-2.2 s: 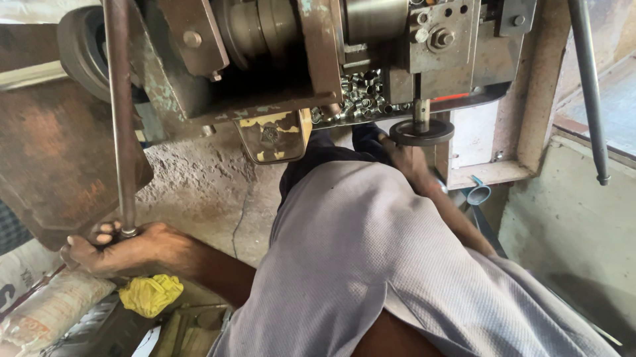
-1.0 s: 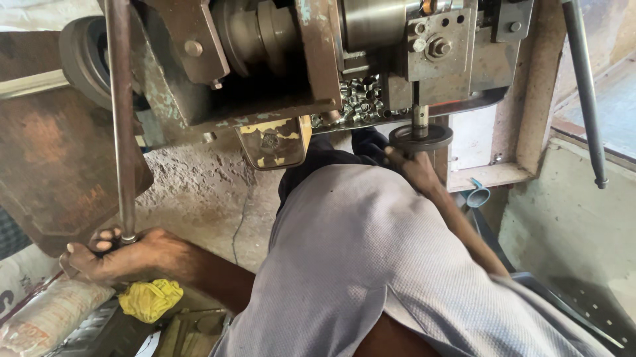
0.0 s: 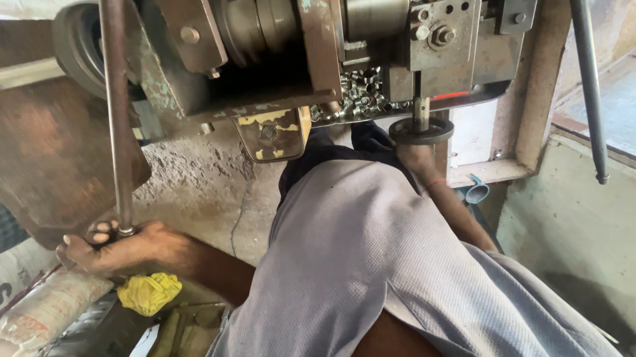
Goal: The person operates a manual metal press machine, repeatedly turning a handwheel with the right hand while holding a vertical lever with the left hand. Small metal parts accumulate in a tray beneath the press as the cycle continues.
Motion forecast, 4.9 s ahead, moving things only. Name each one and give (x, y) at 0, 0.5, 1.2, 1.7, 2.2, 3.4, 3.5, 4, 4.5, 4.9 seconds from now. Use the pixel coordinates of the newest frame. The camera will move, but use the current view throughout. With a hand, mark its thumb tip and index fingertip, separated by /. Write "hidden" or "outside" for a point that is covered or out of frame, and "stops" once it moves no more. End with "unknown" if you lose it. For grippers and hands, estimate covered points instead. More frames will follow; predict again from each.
left hand: (69, 247)/(88, 240) (82, 245)/(80, 241) (70, 248)/(71, 241) (71, 249)/(73, 239) (68, 246)/(67, 237) (72, 250)/(61, 242) (70, 249)/(62, 243) (72, 249)/(78, 242) (70, 247)/(69, 243) (79, 241)/(76, 239)
right hand: (402, 136)/(401, 135) (412, 138)/(406, 134) (411, 137)/(403, 143) (475, 122)/(440, 136) (415, 135)/(408, 134) (417, 137)/(408, 144) (444, 130)/(423, 139) (458, 128)/(432, 146) (427, 146)/(421, 148) (411, 134)/(406, 130)

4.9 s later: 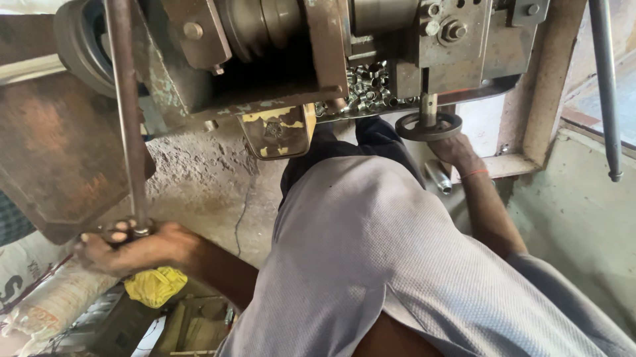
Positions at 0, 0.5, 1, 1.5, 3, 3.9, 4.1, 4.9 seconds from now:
left hand: (84, 239)/(81, 236) (73, 242)/(66, 239) (75, 243)/(76, 233) (77, 238)/(74, 234) (75, 243)/(66, 240) (77, 243)/(74, 234) (77, 244)/(71, 239) (77, 248)/(75, 234)
right hand: (418, 132)/(413, 128) (418, 139)/(412, 133) (476, 123)/(441, 131) (401, 141)/(400, 139) (460, 129)/(435, 134) (440, 135)/(432, 141) (409, 151)/(411, 157) (408, 140)/(407, 141)

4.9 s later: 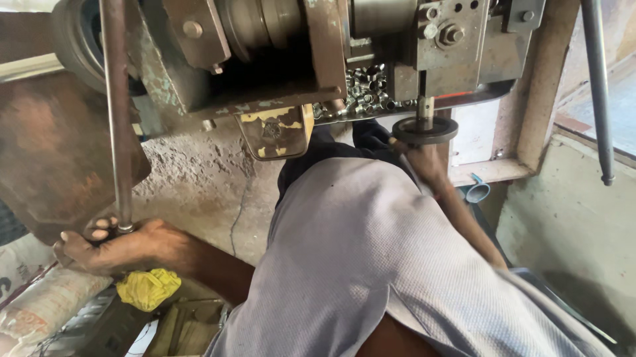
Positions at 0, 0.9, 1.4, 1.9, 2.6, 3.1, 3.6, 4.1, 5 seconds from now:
right hand: (408, 137)/(407, 139) (416, 130)/(410, 138) (410, 154)/(407, 152) (417, 146)/(413, 132) (473, 123)/(441, 129) (432, 130)/(425, 137) (414, 151)/(411, 156) (404, 143)/(403, 142) (479, 115)/(443, 126)

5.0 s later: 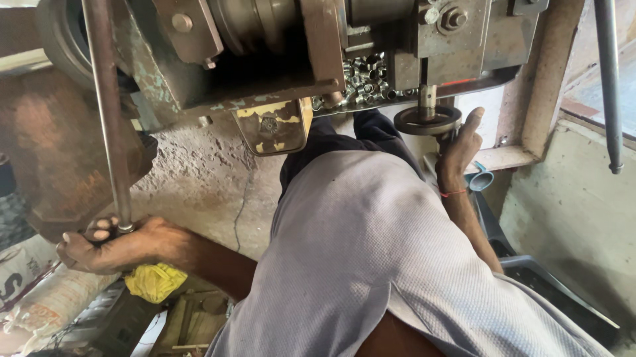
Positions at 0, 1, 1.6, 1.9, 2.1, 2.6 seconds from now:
left hand: (71, 245)/(64, 239) (81, 242)/(77, 239) (70, 242)/(65, 236) stops
right hand: (481, 111)/(444, 122) (412, 128)/(408, 124) (413, 129)/(411, 126) (473, 116)/(441, 123) (476, 113)/(440, 121) (400, 130)/(401, 128)

